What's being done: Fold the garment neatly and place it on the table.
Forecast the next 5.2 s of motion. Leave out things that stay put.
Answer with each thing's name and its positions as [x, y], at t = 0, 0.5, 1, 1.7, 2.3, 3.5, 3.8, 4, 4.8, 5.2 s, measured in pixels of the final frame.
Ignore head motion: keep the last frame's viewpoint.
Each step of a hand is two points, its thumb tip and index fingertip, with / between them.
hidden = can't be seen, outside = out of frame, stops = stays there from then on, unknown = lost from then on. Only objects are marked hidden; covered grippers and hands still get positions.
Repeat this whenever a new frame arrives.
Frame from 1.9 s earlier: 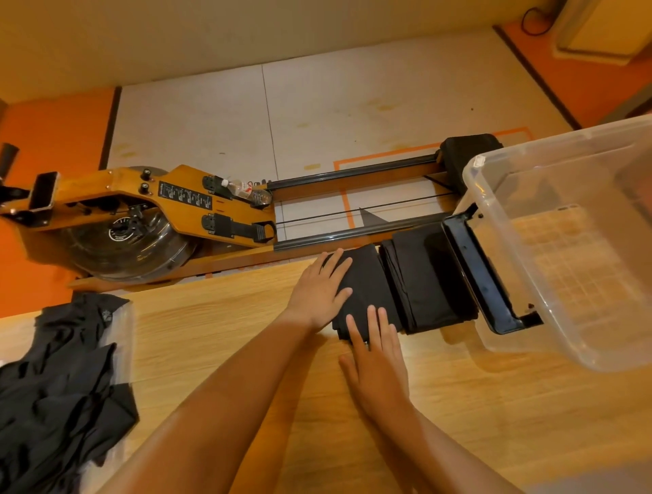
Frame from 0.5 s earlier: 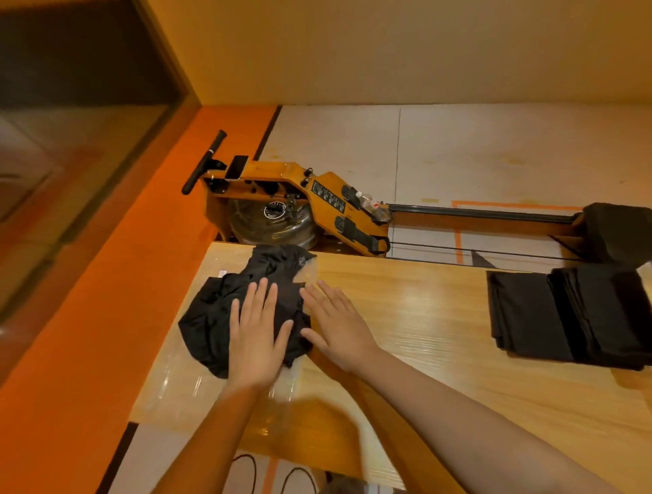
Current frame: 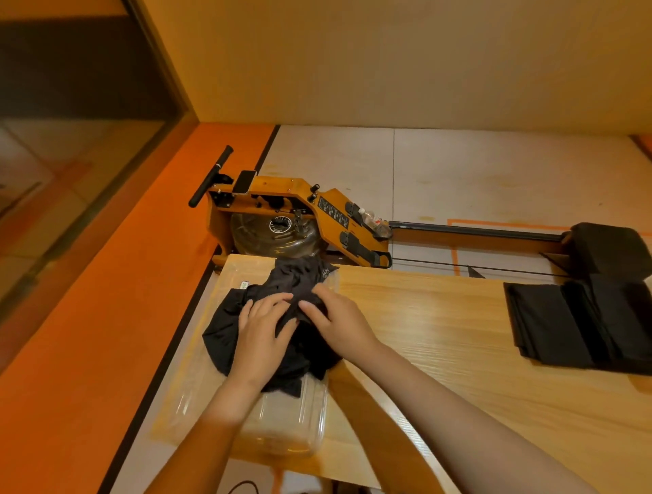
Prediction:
black sleeveless shirt: [297, 311] [338, 291] [442, 254] [393, 317] [398, 317] [498, 232] [534, 185] [501, 236] [448, 341] [447, 341]
left hand: [297, 316]/[298, 301] [352, 217]/[367, 218] [416, 151]/[433, 155] [377, 325]/[343, 304] [388, 324]/[368, 306] [375, 100]/[386, 122] [400, 0]/[411, 24] [406, 136]/[418, 156] [390, 383]/[374, 385] [389, 379]/[386, 391]
right hand: [299, 299]/[304, 302] [356, 271]/[350, 254] [552, 178]/[542, 189] [456, 327]/[462, 288] [436, 356]/[455, 352] outside outside outside [485, 402]/[481, 382] [514, 373]/[524, 376]

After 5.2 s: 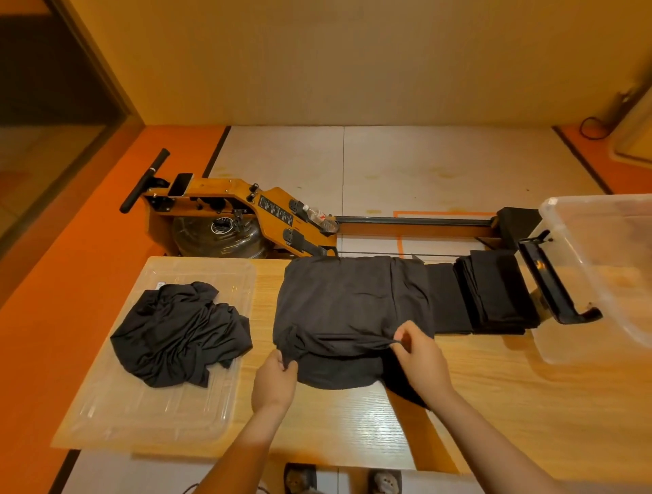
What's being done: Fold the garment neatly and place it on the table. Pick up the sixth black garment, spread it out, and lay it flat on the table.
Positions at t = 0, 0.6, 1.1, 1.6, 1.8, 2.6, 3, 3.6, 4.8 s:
black sleeveless shirt: [348, 321] [357, 325] [364, 321] [352, 306] [350, 314] [345, 301] [346, 177] [372, 101] [331, 203]
left hand: [291, 361]/[285, 372] [287, 356]/[272, 332] [275, 333]/[275, 341] [243, 304]/[245, 301] [244, 316]/[246, 316] [250, 274]/[252, 282] [171, 56]/[173, 60] outside [165, 183]/[171, 180]
right hand: [394, 343]/[398, 344] [467, 361]/[460, 359] [440, 366]/[446, 360] [455, 333]/[449, 330] [455, 352]/[447, 346] [445, 281]/[438, 283] [529, 76]/[529, 73] outside [522, 192]/[526, 173]

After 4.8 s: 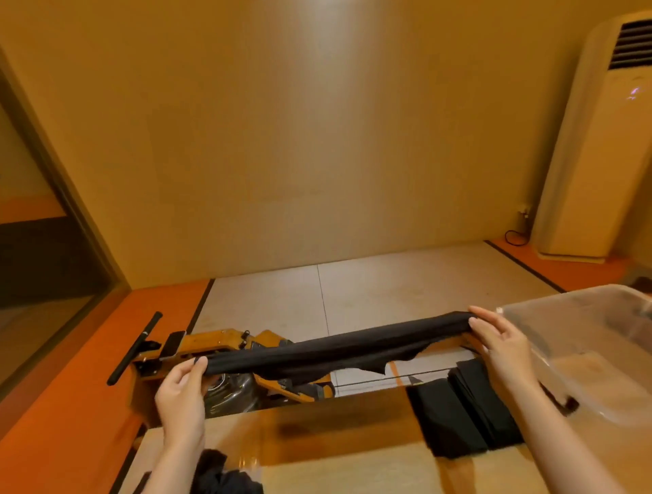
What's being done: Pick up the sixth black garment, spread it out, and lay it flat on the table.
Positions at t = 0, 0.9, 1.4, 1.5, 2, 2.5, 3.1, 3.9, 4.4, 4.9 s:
black sleeveless shirt: [338, 351] outside outside outside outside outside outside outside outside [234, 444]
left hand: [202, 358]/[205, 355] outside outside outside outside [243, 461]/[243, 480] outside outside outside/[234, 486] [91, 316]/[109, 306]
right hand: [471, 319]/[467, 306] outside outside outside outside [473, 409]/[468, 407] outside outside [504, 454]/[493, 444] [332, 429]/[322, 439]

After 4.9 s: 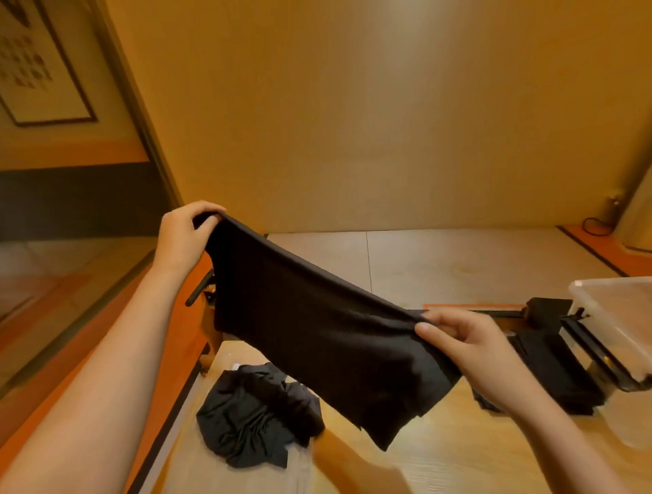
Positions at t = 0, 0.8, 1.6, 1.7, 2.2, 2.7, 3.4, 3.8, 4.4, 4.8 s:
black sleeveless shirt: [326, 328] [445, 446] [432, 449] [433, 448] [432, 443] [418, 406] [403, 397] [409, 420] [417, 452] [420, 448]
left hand: [214, 215]/[226, 210] [431, 453]/[422, 410] outside outside outside [352, 378]/[362, 386] [378, 441]/[369, 413] [379, 476]/[366, 443] [423, 487]/[390, 450] outside/[424, 472]
right hand: [417, 325]/[406, 331] outside outside outside outside [477, 376]/[476, 380] [455, 439]/[453, 417] [466, 485]/[472, 449] outside/[469, 478] outside

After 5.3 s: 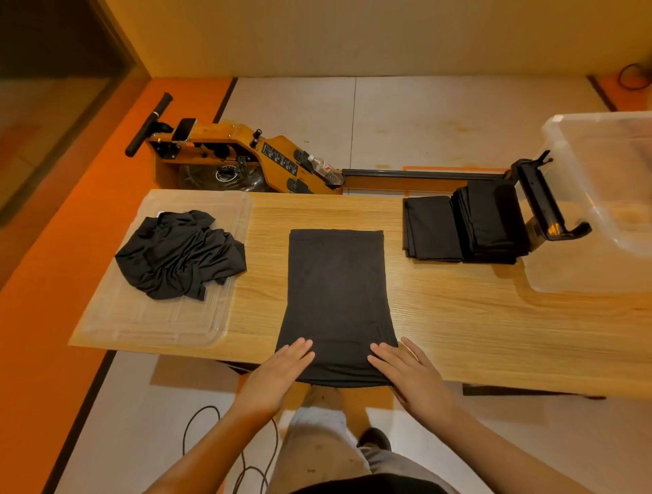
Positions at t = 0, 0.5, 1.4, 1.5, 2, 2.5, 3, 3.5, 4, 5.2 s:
black sleeveless shirt: [337, 306] [332, 236] [328, 186] [333, 211] [346, 287] [348, 305] [349, 278] [346, 270] [351, 278] [339, 292]
left hand: [270, 398]/[312, 347] [265, 199]/[275, 193] [276, 185]/[286, 180] [285, 238]/[295, 234] [296, 350]/[309, 343] [286, 334]/[295, 330] [309, 243]/[305, 229] [310, 235]/[299, 219] [305, 272]/[298, 252] [313, 245]/[312, 234]
right hand: [396, 376]/[370, 360] [391, 203]/[389, 215] [383, 189]/[372, 172] [379, 236]/[371, 221] [395, 344]/[387, 331] [400, 334]/[395, 336] [392, 248]/[401, 243] [390, 248]/[401, 239] [344, 304]/[353, 285] [365, 273]/[373, 256]

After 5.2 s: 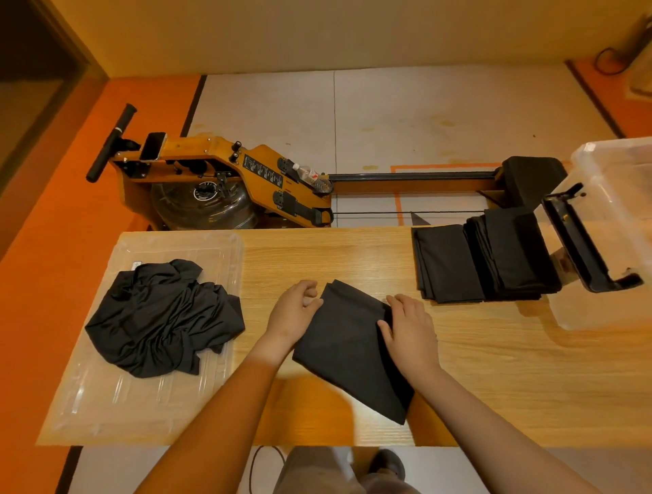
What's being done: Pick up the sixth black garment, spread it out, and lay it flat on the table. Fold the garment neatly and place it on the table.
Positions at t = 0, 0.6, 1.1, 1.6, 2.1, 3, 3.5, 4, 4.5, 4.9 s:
black sleeveless shirt: [354, 348] [361, 352] [361, 346] [370, 352] [369, 310] [365, 285] [369, 308] [351, 345] [355, 371] [364, 378]
left hand: [320, 297]/[317, 281] [331, 300]/[333, 293] [337, 303]/[325, 294] [343, 325]/[336, 321] [340, 244]/[344, 245] [303, 342]/[315, 340] [339, 398]/[339, 381] [308, 424]/[313, 420] [282, 479]/[314, 448] [304, 428]/[314, 422]
right hand: [381, 323]/[388, 302] [345, 309]/[342, 287] [353, 311]/[355, 289] [347, 325]/[350, 320] [380, 301]/[381, 301] [418, 335]/[403, 322] [417, 381]/[403, 371] [407, 420]/[394, 410] [421, 451]/[408, 438] [425, 428]/[420, 429]

